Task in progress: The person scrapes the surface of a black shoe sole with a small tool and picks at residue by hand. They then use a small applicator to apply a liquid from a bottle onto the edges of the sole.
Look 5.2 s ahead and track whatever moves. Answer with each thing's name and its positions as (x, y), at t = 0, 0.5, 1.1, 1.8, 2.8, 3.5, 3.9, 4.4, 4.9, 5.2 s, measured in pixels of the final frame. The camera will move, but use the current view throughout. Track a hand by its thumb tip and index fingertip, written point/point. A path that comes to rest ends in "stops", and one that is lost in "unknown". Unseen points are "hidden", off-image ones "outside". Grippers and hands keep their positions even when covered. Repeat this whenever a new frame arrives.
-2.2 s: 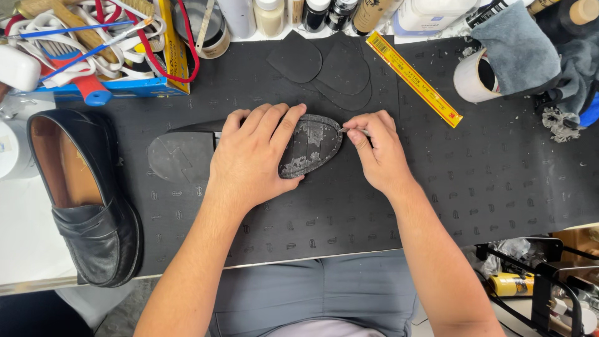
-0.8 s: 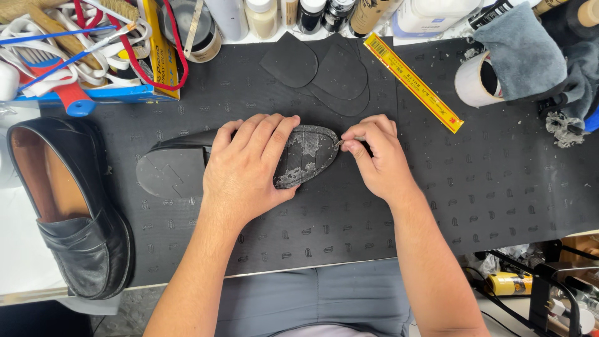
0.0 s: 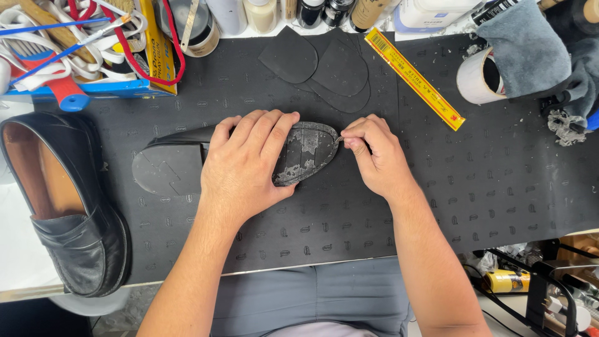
right hand: (347, 137)/(345, 138) (344, 141)/(343, 140) (348, 136)/(348, 136) (348, 138)/(346, 138) (349, 137)/(344, 141) (350, 137)/(347, 141) (350, 137)/(347, 141) (348, 137)/(345, 141) (349, 136)/(349, 138) (346, 151)/(346, 148)

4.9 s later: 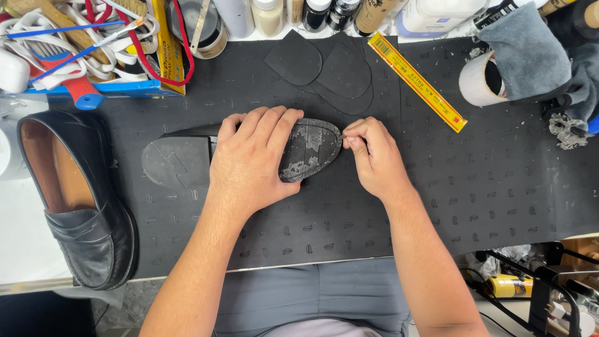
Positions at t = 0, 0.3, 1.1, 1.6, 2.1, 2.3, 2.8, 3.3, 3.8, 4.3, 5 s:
right hand: (352, 134)/(352, 137) (349, 149)/(349, 146) (351, 144)/(350, 142) (352, 144)/(349, 140) (352, 141)/(350, 139) (352, 142)/(350, 139) (351, 144)/(349, 140) (349, 142)/(347, 140) (354, 135)/(351, 132) (354, 141)/(355, 134) (349, 141)/(344, 131)

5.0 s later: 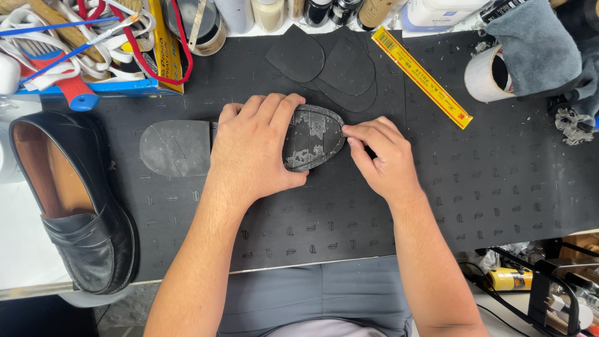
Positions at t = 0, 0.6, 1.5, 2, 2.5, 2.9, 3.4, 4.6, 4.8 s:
black loafer with worn, patchy sole: (242, 141) (246, 146) (251, 178) stops
left hand: (300, 172)/(299, 100) (302, 174)/(300, 100) (309, 179)/(280, 112) stops

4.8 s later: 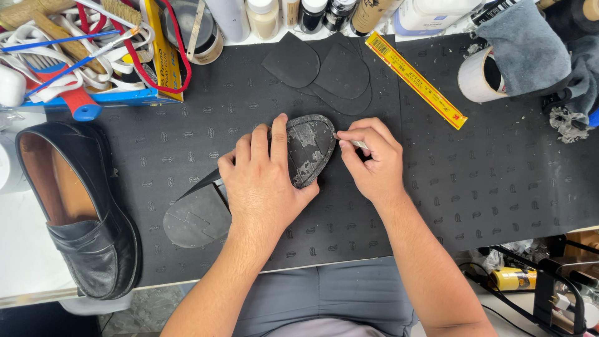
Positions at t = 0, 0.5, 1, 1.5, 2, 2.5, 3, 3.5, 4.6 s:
right hand: (344, 142)/(341, 135) (344, 139)/(340, 132) (344, 139)/(341, 132) (343, 141)/(340, 134) (344, 138)/(340, 132) (348, 130)/(344, 122) (346, 131)/(343, 122) (346, 132)/(342, 124) (345, 133)/(342, 127)

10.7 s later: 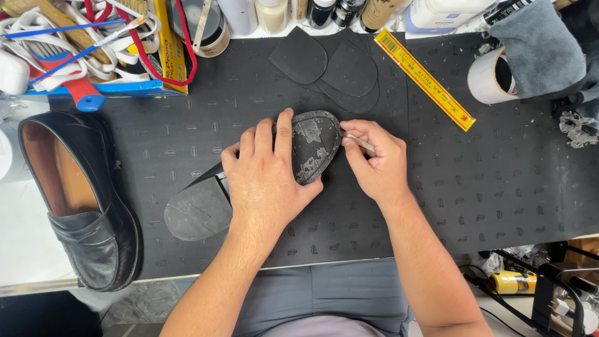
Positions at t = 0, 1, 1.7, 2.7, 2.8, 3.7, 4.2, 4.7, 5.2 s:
small metal scraping blade: (358, 141) (360, 137) (358, 148) (350, 151) (350, 149) (352, 153) (353, 152) (352, 150) (350, 147)
right hand: (347, 140)/(343, 124) (349, 133)/(345, 123) (351, 145)/(349, 141) (346, 151)/(346, 149) (346, 149)/(347, 146) (343, 149)/(346, 153) (342, 148)/(347, 153) (340, 147)/(347, 155) (345, 147)/(346, 148)

